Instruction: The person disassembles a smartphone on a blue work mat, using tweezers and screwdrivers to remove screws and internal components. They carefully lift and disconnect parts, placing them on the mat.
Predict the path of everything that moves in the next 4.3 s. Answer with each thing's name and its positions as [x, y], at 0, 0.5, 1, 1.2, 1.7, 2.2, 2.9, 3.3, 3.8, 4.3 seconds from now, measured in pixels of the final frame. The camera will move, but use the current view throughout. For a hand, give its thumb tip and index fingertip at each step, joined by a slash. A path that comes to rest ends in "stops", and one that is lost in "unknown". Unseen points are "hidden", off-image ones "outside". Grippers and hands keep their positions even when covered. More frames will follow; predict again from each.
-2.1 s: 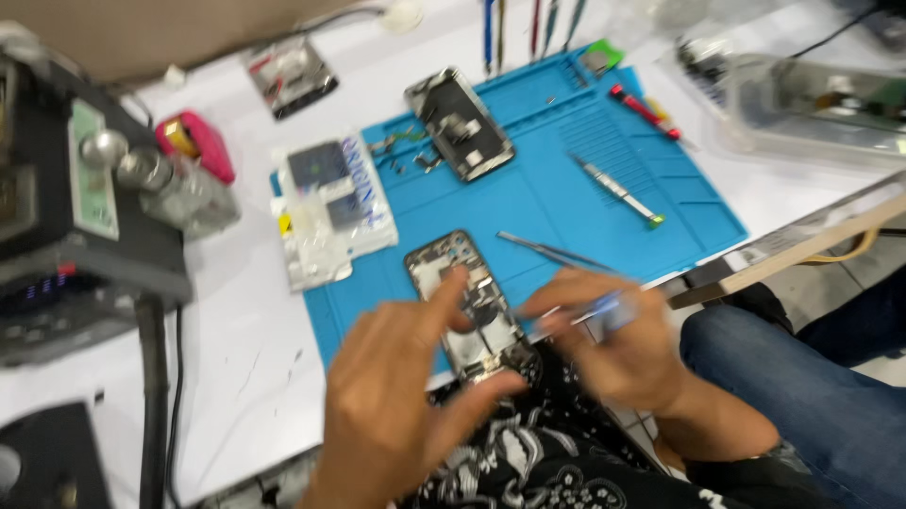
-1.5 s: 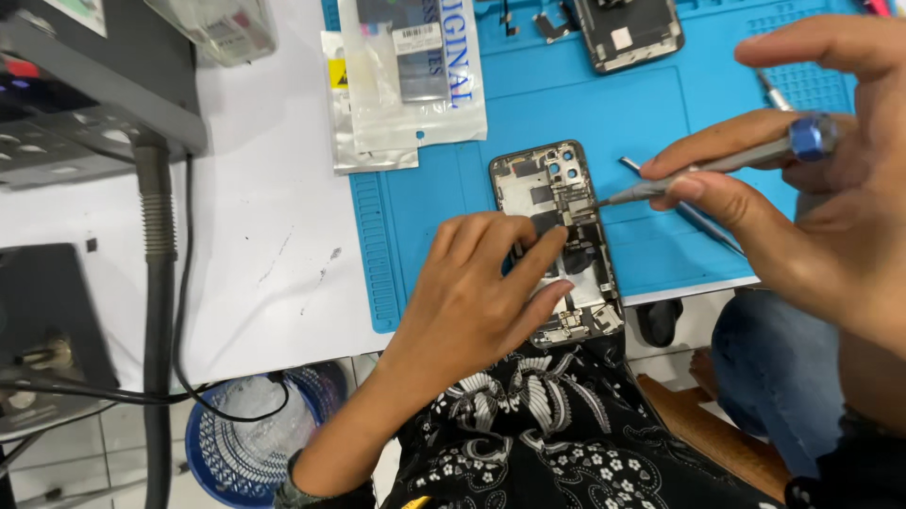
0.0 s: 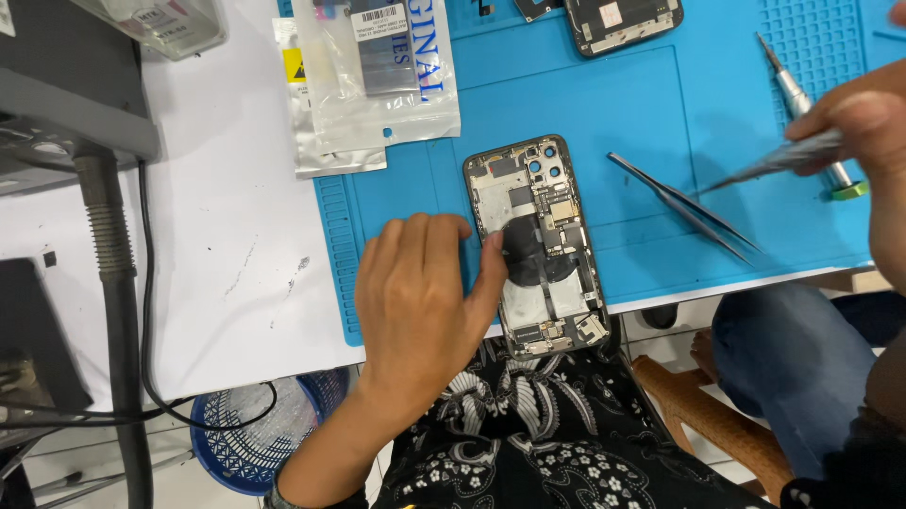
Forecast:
opened smartphone chassis: [537, 246] [548, 249] [563, 246] [561, 244] [548, 243] [551, 247] [548, 253] [550, 255] [542, 247] [502, 227]
silver screwdriver with blue cap: [800, 156] [773, 150] [729, 140] [737, 163] stops
left hand: [497, 232]/[463, 248] [495, 216]/[480, 240] [518, 206]/[502, 235] [514, 204]/[488, 161] [503, 210]/[466, 148] [505, 212]/[465, 142] [505, 217]/[459, 147] [502, 220]/[466, 149] [493, 220]/[447, 141] [443, 208]/[428, 151]
right hand: [817, 99]/[798, 125] [695, 127]/[692, 66] [722, 144]/[741, 77] [807, 97]/[835, 17] outside outside outside outside outside [704, 218]/[679, 215]

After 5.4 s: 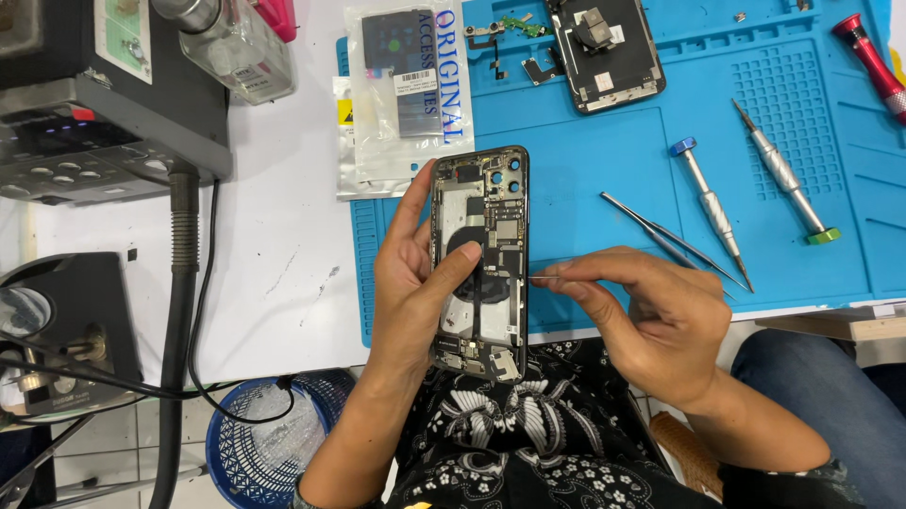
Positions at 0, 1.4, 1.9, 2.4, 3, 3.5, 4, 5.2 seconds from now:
opened smartphone chassis: [480, 263] [492, 272] [484, 270] [473, 262] [466, 250] [461, 250] [460, 250] [417, 253]
blue-headed ejector pin: [541, 277] [550, 278] [541, 279] [567, 257] [587, 245] [584, 246] [580, 244] [558, 226]
left hand: [477, 242]/[433, 163] [500, 251]/[449, 167] [492, 253]/[430, 170] [463, 254]/[395, 181] [461, 256]/[373, 197] [458, 258]/[370, 198] [457, 258]/[366, 201] [407, 249]/[332, 185]
right hand: [560, 279]/[564, 269] [572, 281]/[574, 264] [552, 290]/[562, 275] [563, 257]/[576, 243] [573, 244]/[596, 247] [568, 245]/[591, 251] [564, 247]/[586, 249] [550, 218]/[547, 199]

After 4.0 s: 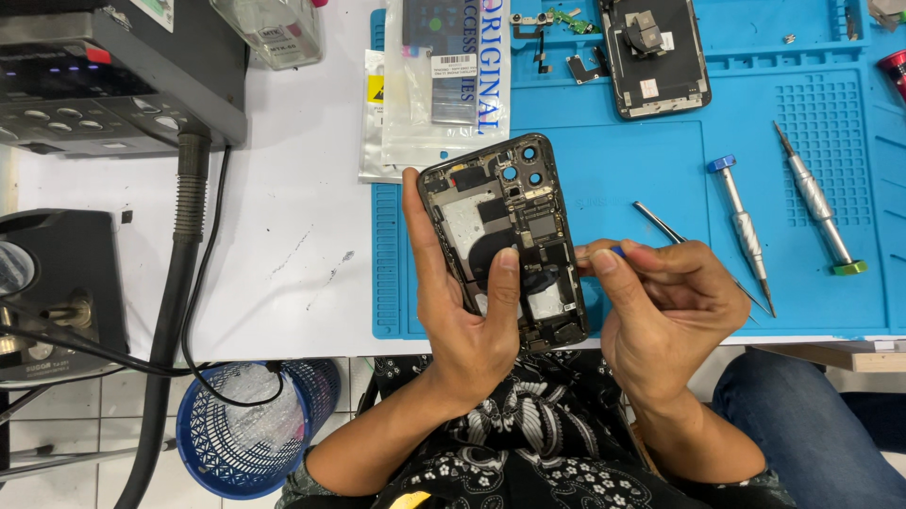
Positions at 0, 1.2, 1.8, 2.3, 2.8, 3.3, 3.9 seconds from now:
opened smartphone chassis: [504, 246] [456, 245] [466, 258] stops
blue-headed ejector pin: [613, 252] [591, 231] hidden hidden hidden [599, 241] [599, 241]
metal SIM tray: hidden hidden hidden [534, 254] [545, 254] [576, 201] [559, 133]
small white SIM card: hidden hidden hidden hidden [518, 274] [556, 216] [514, 156]
left hand: [502, 254]/[406, 184] [451, 240]/[369, 164] [465, 252]/[387, 170] [468, 253]/[397, 168] [466, 247]/[404, 164] [462, 248]/[392, 167] [460, 249]/[390, 167]
right hand: [602, 253]/[625, 258] [590, 222]/[590, 202] [538, 245]/[540, 268] [557, 260]/[559, 277] [579, 248]/[585, 262] [593, 197]/[591, 208] [580, 121]/[588, 132]

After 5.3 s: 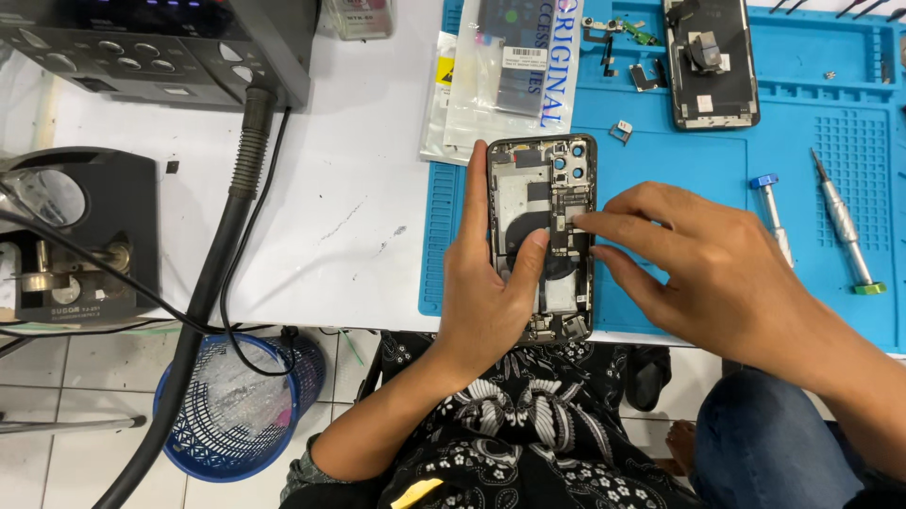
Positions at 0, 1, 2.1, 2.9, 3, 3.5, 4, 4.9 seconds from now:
opened smartphone chassis: [541, 239] [545, 237] [546, 235] [550, 236] [550, 237] [551, 236] [554, 233] [567, 240]
silver screwdriver with blue cap: [779, 233] [779, 233] [779, 233] [779, 233] [779, 233] [779, 233] [779, 233] [857, 202]
left hand: [539, 228]/[478, 143] [542, 236]/[480, 145] [541, 234]/[483, 147] [547, 237]/[488, 151] [546, 237]/[486, 150] [550, 242]/[491, 152] [605, 273]/[489, 143] [608, 264]/[513, 144]
right hand: [607, 248]/[576, 219] [597, 239]/[597, 236] [596, 257]/[598, 256] [586, 258]/[587, 261] [590, 265]/[583, 259] [615, 290]/[623, 296] [715, 255]/[682, 233] [896, 159]/[841, 185]

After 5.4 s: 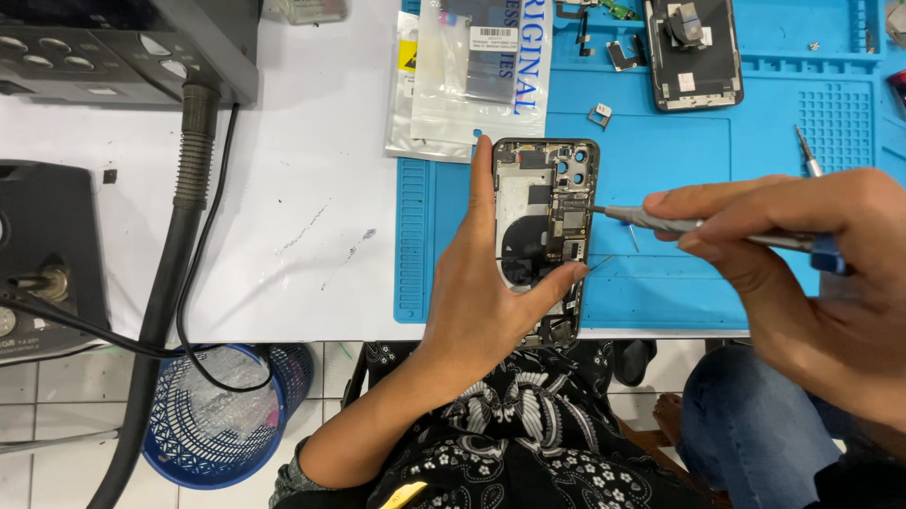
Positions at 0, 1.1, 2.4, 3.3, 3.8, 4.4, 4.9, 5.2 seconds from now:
silver screwdriver with blue cap: [722, 232] [665, 220] [649, 223] [627, 218] [610, 216] [624, 216] [624, 215] [632, 217]
left hand: [588, 266]/[478, 136] [583, 266]/[477, 142] [578, 269]/[480, 147] [576, 264]/[486, 145] [577, 265]/[485, 145] [572, 261]/[486, 144] [565, 258]/[485, 146] [562, 259]/[484, 145]
right hand: [691, 253]/[667, 239] [647, 237]/[642, 202] [624, 245]/[632, 209] [636, 248]/[631, 205] [639, 237]/[626, 216] [652, 259]/[619, 214] [651, 264]/[636, 217] [662, 270]/[633, 214]

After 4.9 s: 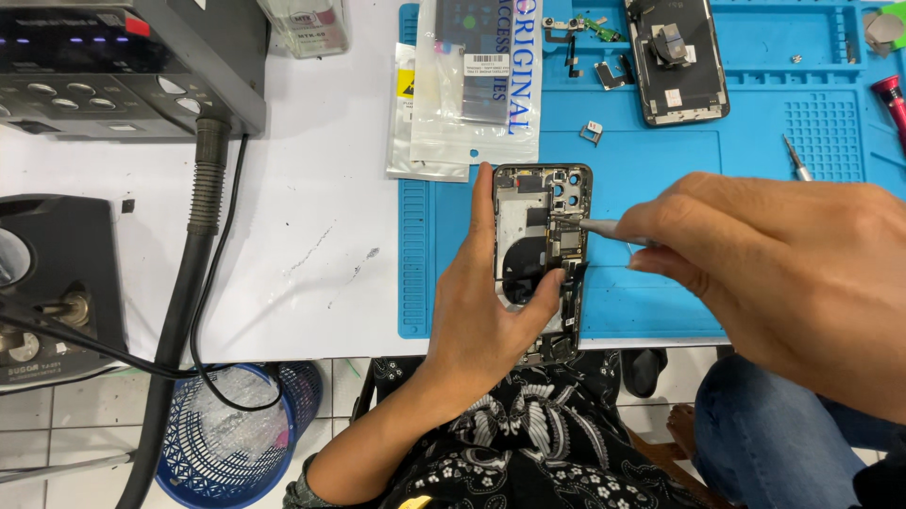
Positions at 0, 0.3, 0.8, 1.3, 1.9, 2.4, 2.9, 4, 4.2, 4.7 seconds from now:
opened smartphone chassis: [539, 263] [539, 264] [540, 263] [525, 260] [507, 250] stops
silver screwdriver with blue cap: [609, 229] [617, 230] [616, 230] [711, 141] [659, 121] [636, 155] [682, 134] [613, 208] stops
left hand: [560, 270]/[478, 166] [557, 272]/[478, 165] [557, 271]/[476, 163] [544, 260]/[457, 156] [521, 249]/[435, 155] [521, 252]/[436, 155] stops
right hand: [641, 274]/[624, 229] [653, 279]/[622, 227] [664, 281]/[633, 236] [719, 145]/[707, 127] [662, 128]/[659, 112] [647, 167]/[568, 108] [704, 158]/[666, 81] [646, 247]/[633, 215] [645, 249]/[630, 213] [620, 229]/[621, 206]

